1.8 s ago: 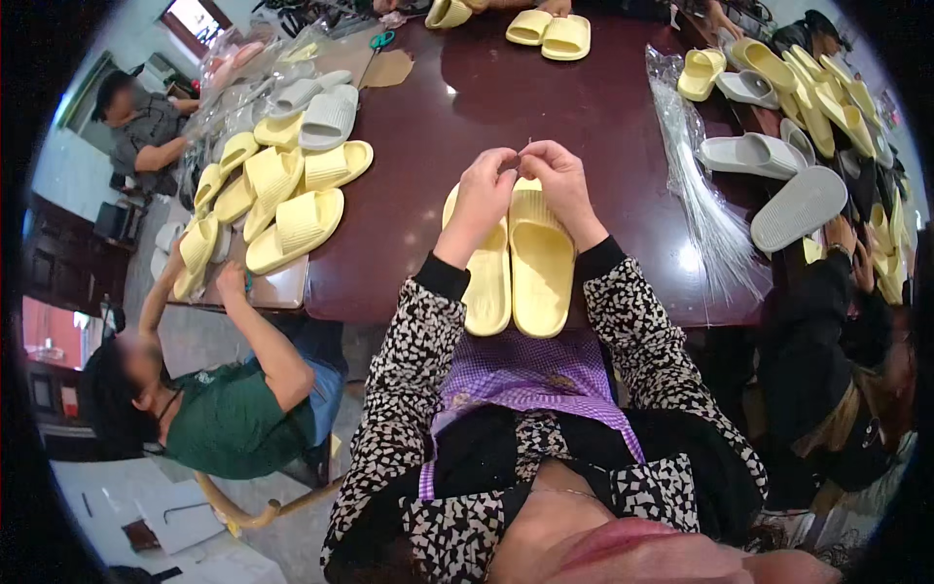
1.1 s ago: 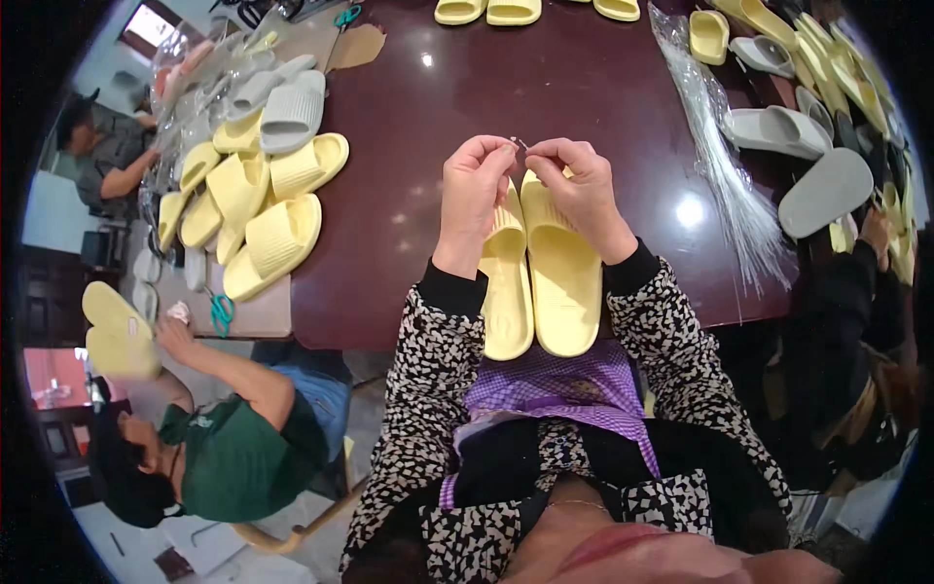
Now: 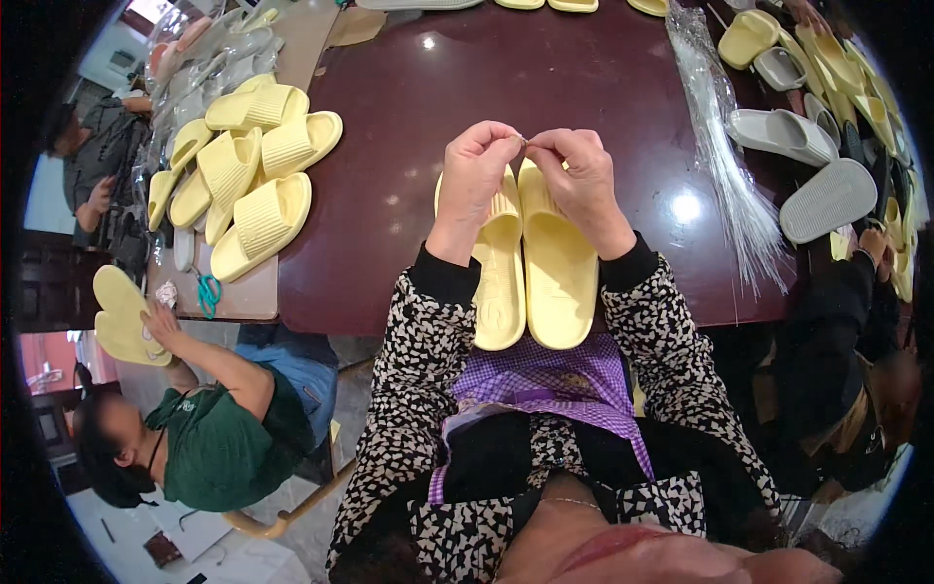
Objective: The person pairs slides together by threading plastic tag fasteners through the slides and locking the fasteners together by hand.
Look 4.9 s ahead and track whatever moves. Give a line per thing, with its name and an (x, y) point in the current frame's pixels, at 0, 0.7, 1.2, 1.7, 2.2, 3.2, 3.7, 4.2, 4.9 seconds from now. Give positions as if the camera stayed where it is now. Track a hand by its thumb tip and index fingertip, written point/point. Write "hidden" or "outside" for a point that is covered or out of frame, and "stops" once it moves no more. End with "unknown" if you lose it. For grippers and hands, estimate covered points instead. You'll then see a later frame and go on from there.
yellow slide: (498, 270) (498, 270) (498, 270) (498, 270) (498, 270) (498, 270) (498, 270) (498, 270) (551, 218)
yellow slide: (559, 263) (559, 263) (559, 263) (559, 263) (559, 263) (559, 263) (559, 263) (554, 236) (578, 145)
clear plastic tag fastener: (525, 142) (503, 143) (483, 144) (459, 161) (482, 158) (482, 158) (482, 158) (482, 158) (490, 147)
left hand: (514, 140)/(519, 139) (515, 141)/(520, 142) (480, 114)/(483, 119) (445, 134)/(448, 138) (435, 138)/(440, 137) (430, 135)/(432, 131) (423, 131)/(428, 129) (422, 133)/(426, 130) (417, 143)/(418, 133)
right hand: (535, 151)/(534, 147) (533, 145)/(530, 138) (560, 127)/(554, 120) (561, 133)/(555, 127) (558, 138)/(553, 132) (557, 135)/(553, 131) (578, 222)/(572, 212) (546, 223)/(554, 207) (582, 176)/(588, 168)

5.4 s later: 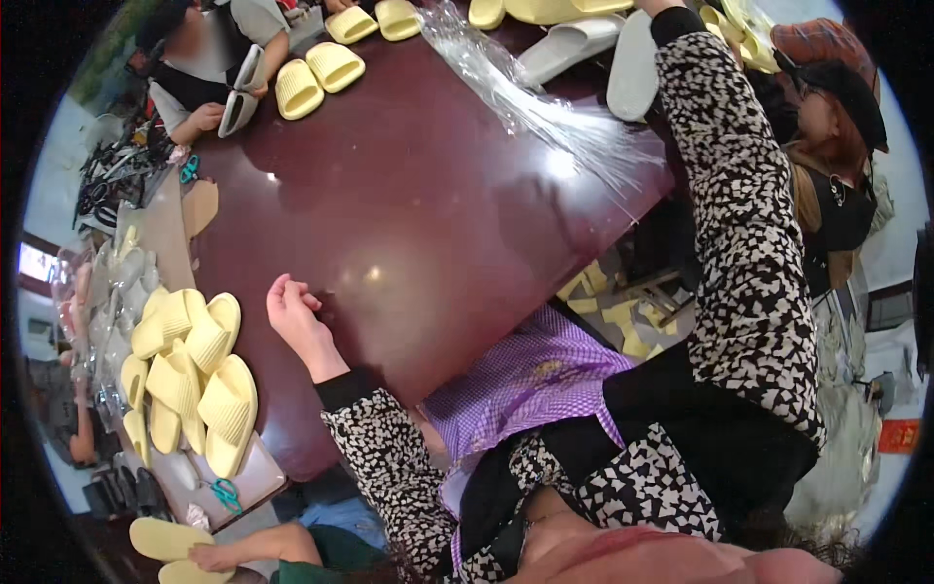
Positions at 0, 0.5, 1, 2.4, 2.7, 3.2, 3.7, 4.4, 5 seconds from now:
clear plastic tag fastener: hidden hidden hidden (424, 176) (452, 173) (391, 210) (404, 182) (384, 210) (392, 206)
left hand: (291, 279)/(289, 274) (299, 275)/(298, 269) (296, 259)/(296, 253) (511, 197)/(507, 182) (494, 202)/(488, 200) (379, 259)/(376, 258) (384, 279)/(380, 273) (373, 335)/(366, 327) (225, 322)/(157, 218)
right hand: outside (564, 125)/(564, 121) (534, 116)/(535, 104) (521, 177)/(518, 174) (534, 162)/(531, 160) (555, 124)/(555, 122) (392, 230)/(381, 238) (392, 229)/(390, 244) (397, 223)/(395, 235)

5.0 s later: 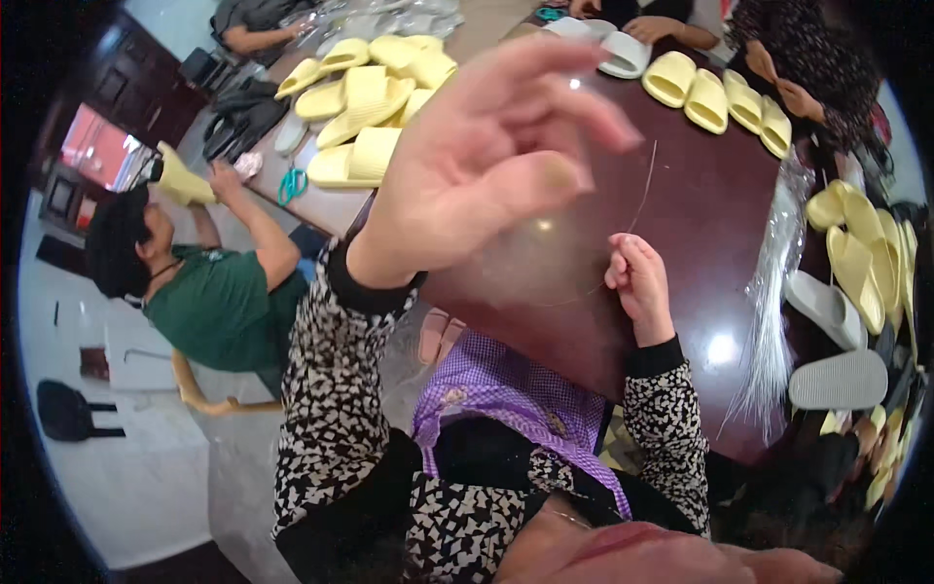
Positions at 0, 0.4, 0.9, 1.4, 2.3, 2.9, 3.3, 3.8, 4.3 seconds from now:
yellow slide: (161, 207) (161, 207) (161, 207) (161, 207) (481, 143) (529, 206) (567, 225) stops
yellow slide: (201, 156) (201, 156) (201, 156) (201, 156) (491, 199) (583, 237) (623, 267) stops
clear plastic tag fastener: (633, 226) (634, 221) (635, 215) (636, 230) (640, 223) (653, 216) (668, 191) (655, 232) (578, 375)
left hand: (567, 176)/(603, 63) (644, 186)/(686, 6) (536, 187)/(539, 73) (366, 215)/(355, 192) (449, 188)/(455, 167) (560, 211)/(543, 209) (604, 247)/(603, 248) (608, 287)/(608, 278) (562, 375)/(569, 370)
right hand: (622, 238)/(611, 241) (627, 235)/(615, 239) (634, 226)/(621, 229) (635, 232)/(622, 236) (636, 234)/(624, 230) (645, 236)/(632, 231) (646, 236)/(634, 231) (655, 245)/(641, 241) (614, 351)/(599, 354)

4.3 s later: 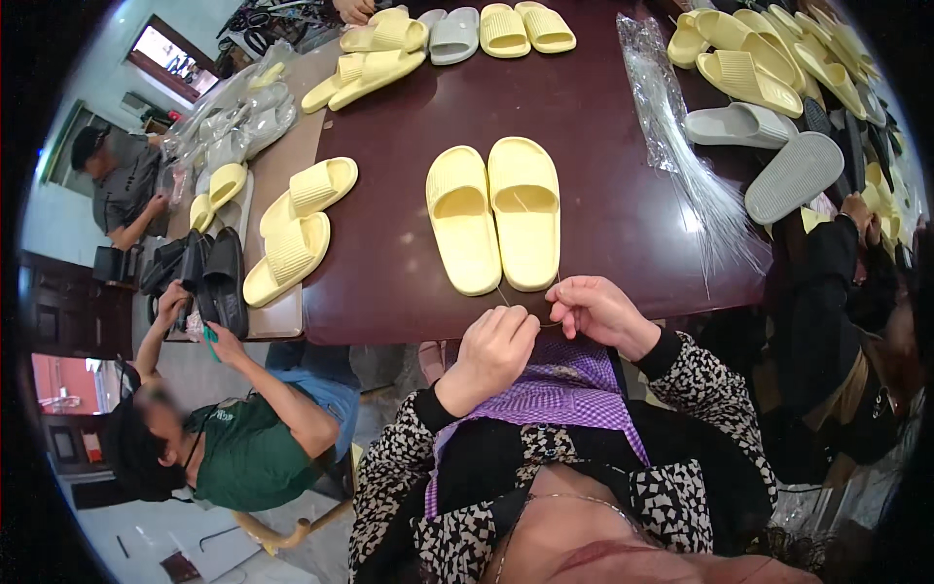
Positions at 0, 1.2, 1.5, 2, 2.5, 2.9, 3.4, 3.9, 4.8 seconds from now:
clear plastic tag fastener: (543, 324) (508, 217) (517, 192) (539, 148) (541, 134) (547, 133) (550, 129) (514, 127) (456, 140)
left hand: (529, 332)/(529, 324) (487, 230)/(487, 229) (478, 215)/(478, 216) (500, 251)/(500, 253) (498, 264)/(500, 264) (488, 282)/(491, 283) (473, 222)/(475, 220) (474, 202)/(477, 197) (473, 202)/(477, 195)
right hand: (562, 286)/(552, 296) (531, 200)/(523, 205) (556, 186)/(548, 190) (542, 145)/(555, 149) (542, 136)/(547, 136) (549, 134)/(553, 136) (549, 134)/(549, 135) (519, 134)/(518, 132) (466, 139)/(465, 139)

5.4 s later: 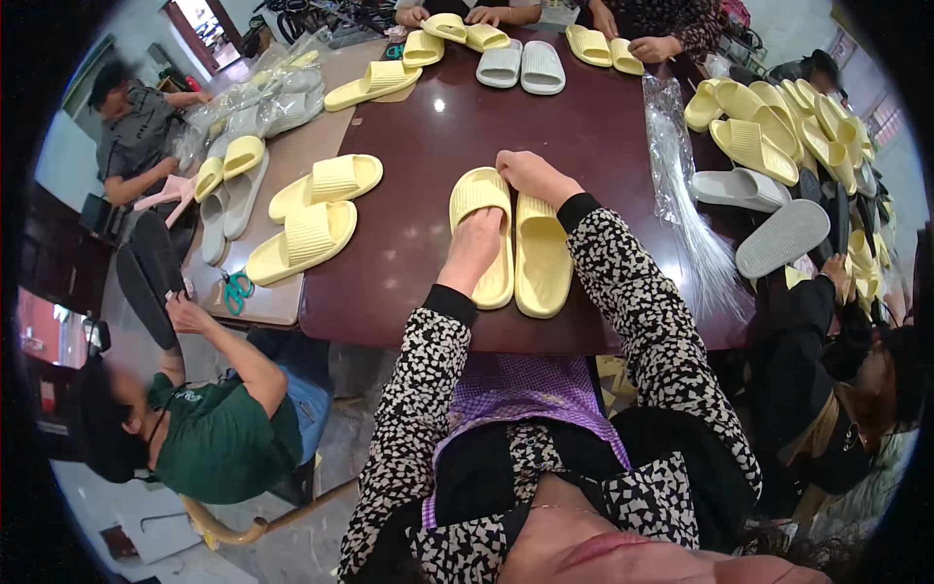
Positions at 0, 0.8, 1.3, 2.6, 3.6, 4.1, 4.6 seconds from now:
clear plastic tag fastener: (498, 168) (518, 177) (522, 171) (516, 178) (522, 187) (515, 173) (503, 167)
left hand: (494, 221)/(498, 214) (520, 183)/(522, 176) (504, 178)/(507, 181) (506, 174)/(508, 180) (514, 186)/(518, 187) (423, 186)/(419, 177) (440, 195)/(439, 188)
right hand: (502, 169)/(502, 168) (527, 178)/(526, 175) (534, 178)/(533, 177) (530, 189)/(527, 185) (533, 191)/(530, 189) (561, 209)/(558, 204) (501, 239)/(520, 239)

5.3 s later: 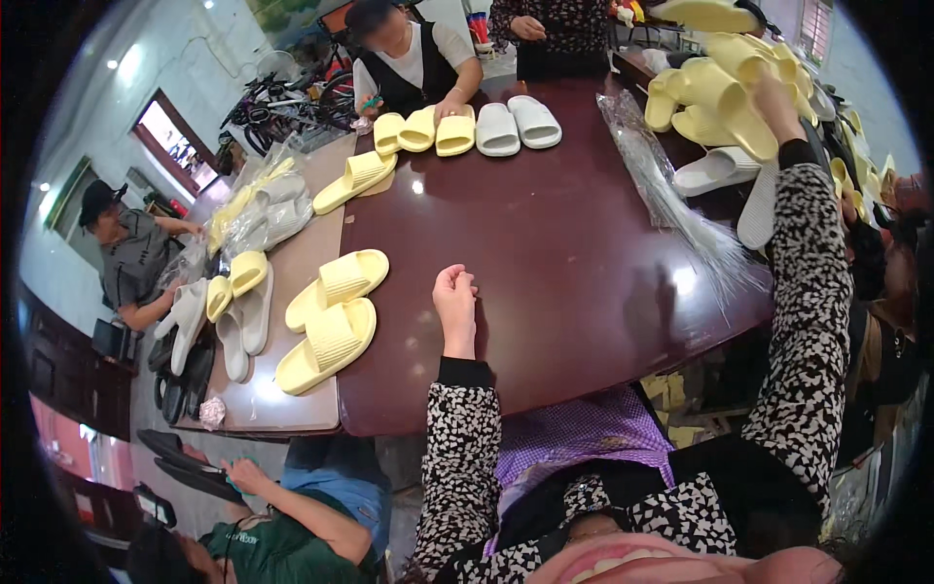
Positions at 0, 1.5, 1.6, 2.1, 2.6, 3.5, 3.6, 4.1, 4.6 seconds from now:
clear plastic tag fastener: hidden hidden hidden hidden (656, 217) (621, 235) (598, 245) (526, 244) (546, 252)
left hand: (464, 270)/(463, 265) (470, 272)/(470, 266) (462, 274)/(461, 267) (469, 270)/(469, 265) (658, 221)/(658, 207) (601, 223)/(602, 227) (571, 230)/(571, 233) (508, 266)/(510, 267) (514, 312)/(514, 310)
right hand: (751, 82)/(754, 80) (674, 210)/(677, 212) (677, 208)/(679, 207) (694, 191)/(692, 189) (658, 217)/(656, 213) (649, 224)/(653, 205) (648, 226)/(652, 208) (637, 219)/(630, 202) (554, 284)/(550, 284)

